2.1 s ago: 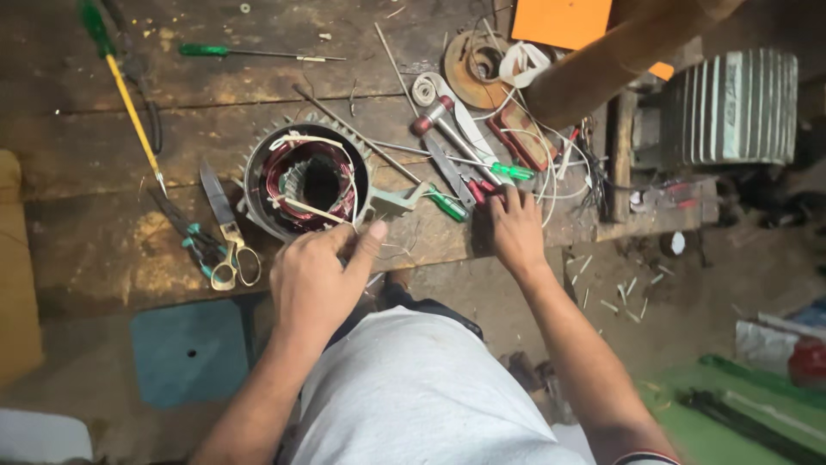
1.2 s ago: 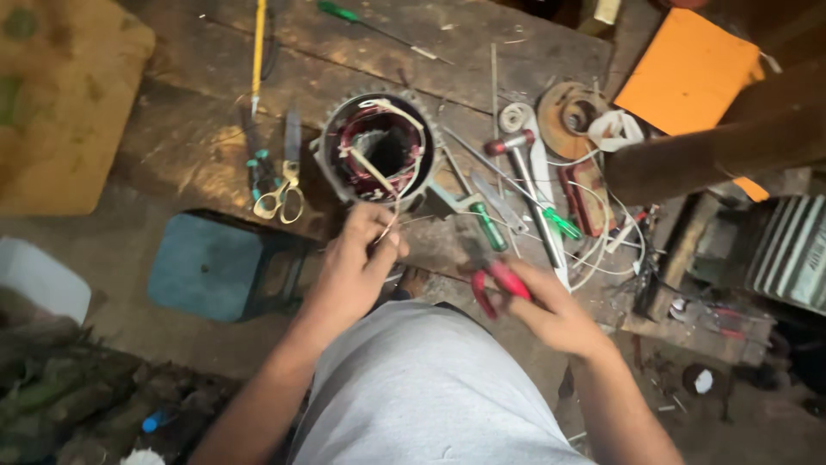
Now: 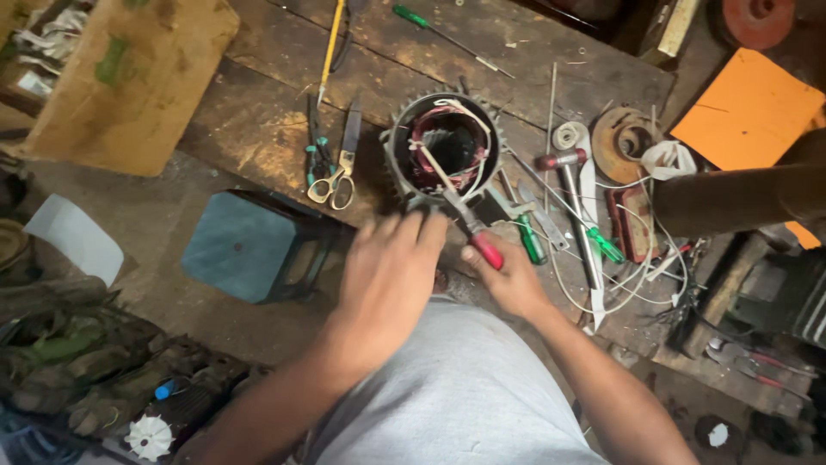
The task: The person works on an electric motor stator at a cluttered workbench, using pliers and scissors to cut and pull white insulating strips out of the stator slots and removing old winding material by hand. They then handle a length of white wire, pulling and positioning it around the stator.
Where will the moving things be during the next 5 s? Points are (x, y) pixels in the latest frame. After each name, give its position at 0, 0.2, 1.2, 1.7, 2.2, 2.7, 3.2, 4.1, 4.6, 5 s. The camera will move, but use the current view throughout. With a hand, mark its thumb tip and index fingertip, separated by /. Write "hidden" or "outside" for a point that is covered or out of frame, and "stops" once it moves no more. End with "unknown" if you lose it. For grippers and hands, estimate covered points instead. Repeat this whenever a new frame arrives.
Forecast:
red-handled pliers: (474, 232) (476, 220) (494, 290) (467, 271) (475, 274) (474, 275) (465, 288) (466, 291) (454, 284) (484, 288)
electric motor stator in finned housing: (447, 149) (443, 133) (442, 114) (450, 134) stops
left hand: (428, 236)/(434, 220) (400, 194)/(401, 190) (463, 188)/(463, 174) (483, 199)/(473, 188) (494, 197)/(482, 183) (493, 192)/(485, 179) (492, 193)/(485, 182) stops
right hand: (463, 250)/(471, 254) (467, 240)/(477, 244) (472, 308)/(490, 313) (453, 292)/(472, 286) (449, 303)/(486, 278) (448, 299)/(485, 276) (461, 289)/(458, 296) (440, 303)/(471, 289) (459, 282)/(448, 276) (465, 297)/(487, 314)

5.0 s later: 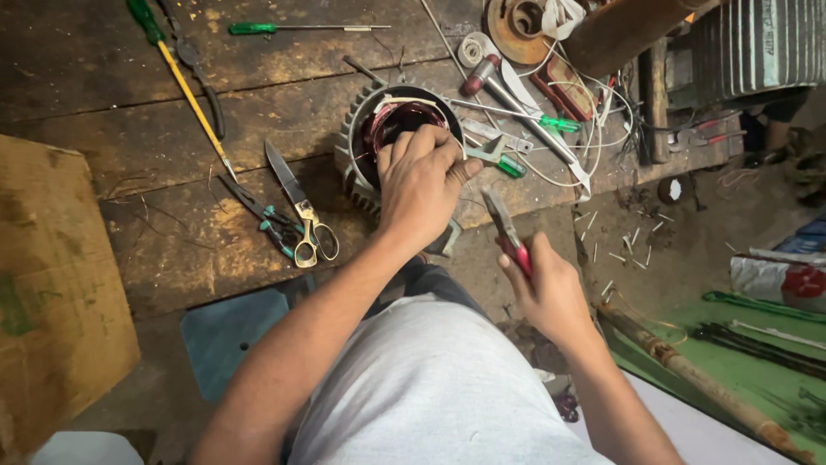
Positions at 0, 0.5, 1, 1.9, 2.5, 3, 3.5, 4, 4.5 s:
red-handled pliers: (511, 242) (494, 259) (501, 244) (545, 183) (525, 145) stops
left hand: (480, 168)/(458, 160) (478, 164)/(456, 156) (479, 168)/(457, 161) (462, 223)/(397, 170) (455, 224)/(376, 170) (438, 206)/(431, 182) (448, 198)/(430, 180) (440, 191)/(434, 176) (435, 180)/(431, 175)
right hand: (502, 260)/(528, 260) (485, 260)/(487, 267) (490, 255)/(508, 242) (543, 199)/(555, 184) (491, 152)/(488, 134) (492, 177)/(488, 158) (451, 190)/(443, 175) (446, 178)/(440, 165) (460, 160)/(455, 159)

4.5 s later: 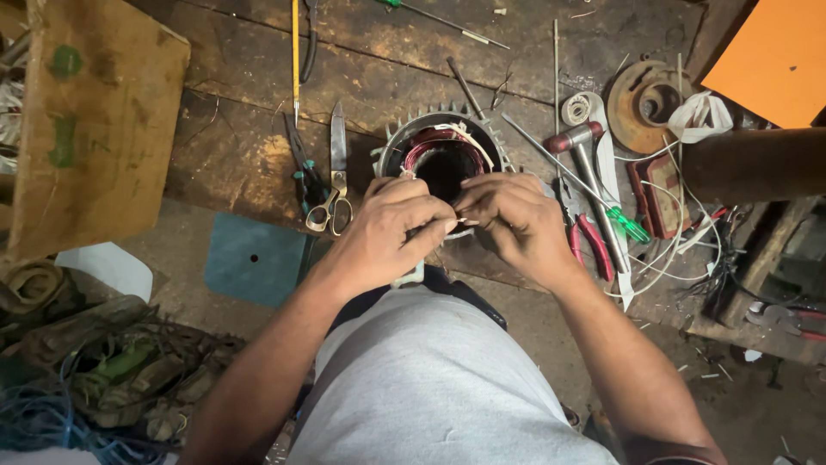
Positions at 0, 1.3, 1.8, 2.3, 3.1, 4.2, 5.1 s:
left hand: (446, 227)/(447, 220) (448, 227)/(445, 218) (443, 225)/(435, 214) (437, 242)/(437, 213) (458, 226)/(457, 217) (465, 219)/(455, 214) (460, 213)/(451, 212)
right hand: (490, 220)/(482, 217) (463, 221)/(468, 212) (461, 227)/(467, 221) (470, 229)/(471, 212) (486, 229)/(490, 220) (475, 225)/(481, 205) (476, 203)/(486, 186)

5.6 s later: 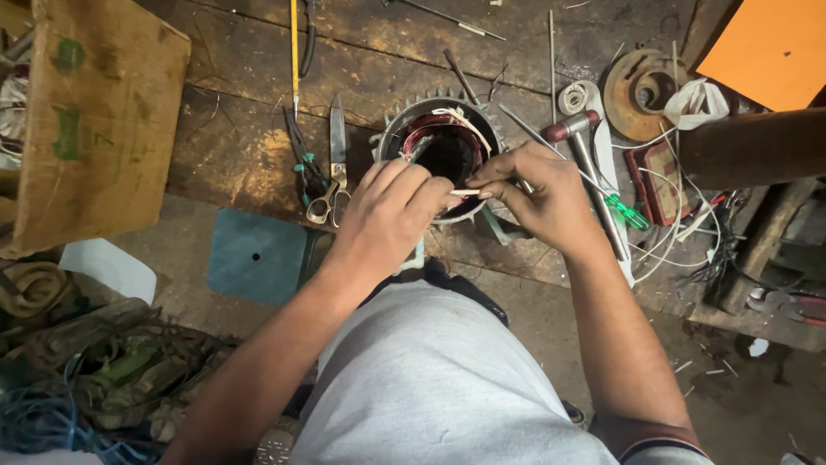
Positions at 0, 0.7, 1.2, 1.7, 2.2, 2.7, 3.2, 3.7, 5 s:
left hand: (453, 207)/(445, 193) (418, 201)/(425, 184) (410, 188)/(425, 182) (413, 187)/(412, 173) (414, 198)/(444, 181) (416, 198)/(446, 189) (419, 196)/(440, 187) (418, 197)/(439, 191) (417, 205)/(444, 190)
right hand: (483, 189)/(483, 175) (516, 192)/(515, 175) (496, 204)/(476, 192) (489, 201)/(475, 191) (490, 193)/(501, 176) (494, 194)/(498, 197) (485, 180)/(502, 172) (472, 176)/(485, 173) (477, 184)/(494, 181)

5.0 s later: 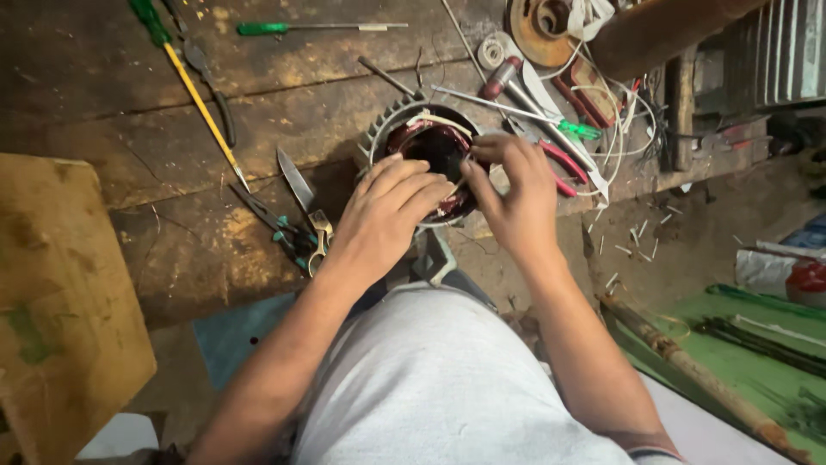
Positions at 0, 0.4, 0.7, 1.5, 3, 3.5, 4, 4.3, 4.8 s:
electric motor stator in finned housing: (427, 160) (428, 161) (423, 170) (426, 177) (426, 177) (426, 177) (405, 156) (406, 157) (414, 158)
left hand: (427, 209)/(444, 184) (376, 112)/(378, 87) (375, 130)/(382, 109) (407, 275)/(390, 241) (469, 327)/(460, 339) outside/(371, 462) (467, 215)/(467, 202) (456, 225)/(464, 204) (467, 188)/(461, 175)
right hand: (470, 165)/(485, 155) (478, 230)/(512, 193) (495, 225)/(525, 180) (479, 93)/(461, 70) (461, 236)/(435, 230) (453, 227)/(449, 225) (644, 169)/(633, 184) (694, 212)/(680, 201) (528, 165)/(524, 154)

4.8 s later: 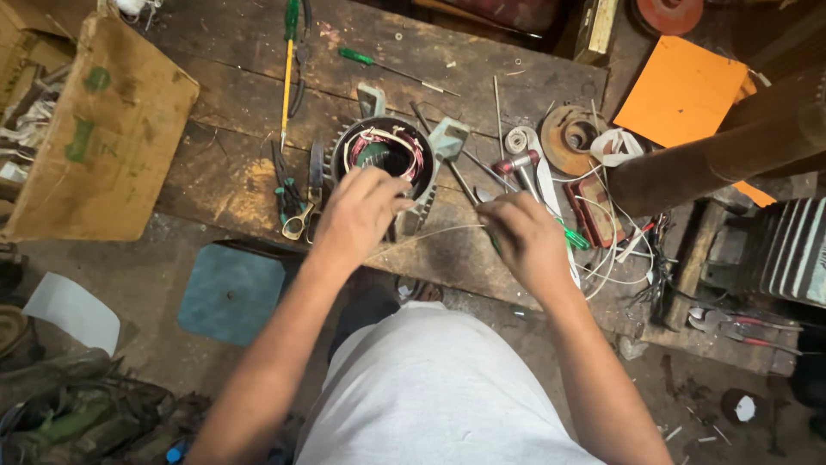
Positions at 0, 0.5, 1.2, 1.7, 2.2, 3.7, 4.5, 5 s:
length of thin white wire: (423, 235) (423, 235) (423, 235) (423, 235) (423, 235) (423, 235) (413, 279) (391, 218)
left hand: (411, 203)/(407, 187) (416, 203)/(403, 196) (429, 140)/(426, 135) (429, 165)/(427, 160) (427, 169)/(428, 162) (367, 273)/(354, 253) (380, 289)/(394, 274) (340, 210)/(348, 201)
right hand: (487, 226)/(486, 214) (477, 234)/(476, 232) (482, 224)/(500, 186) (473, 209)/(478, 179) (481, 220)/(488, 216) (525, 269)/(525, 262) (445, 298)/(445, 287) (464, 259)/(463, 246)

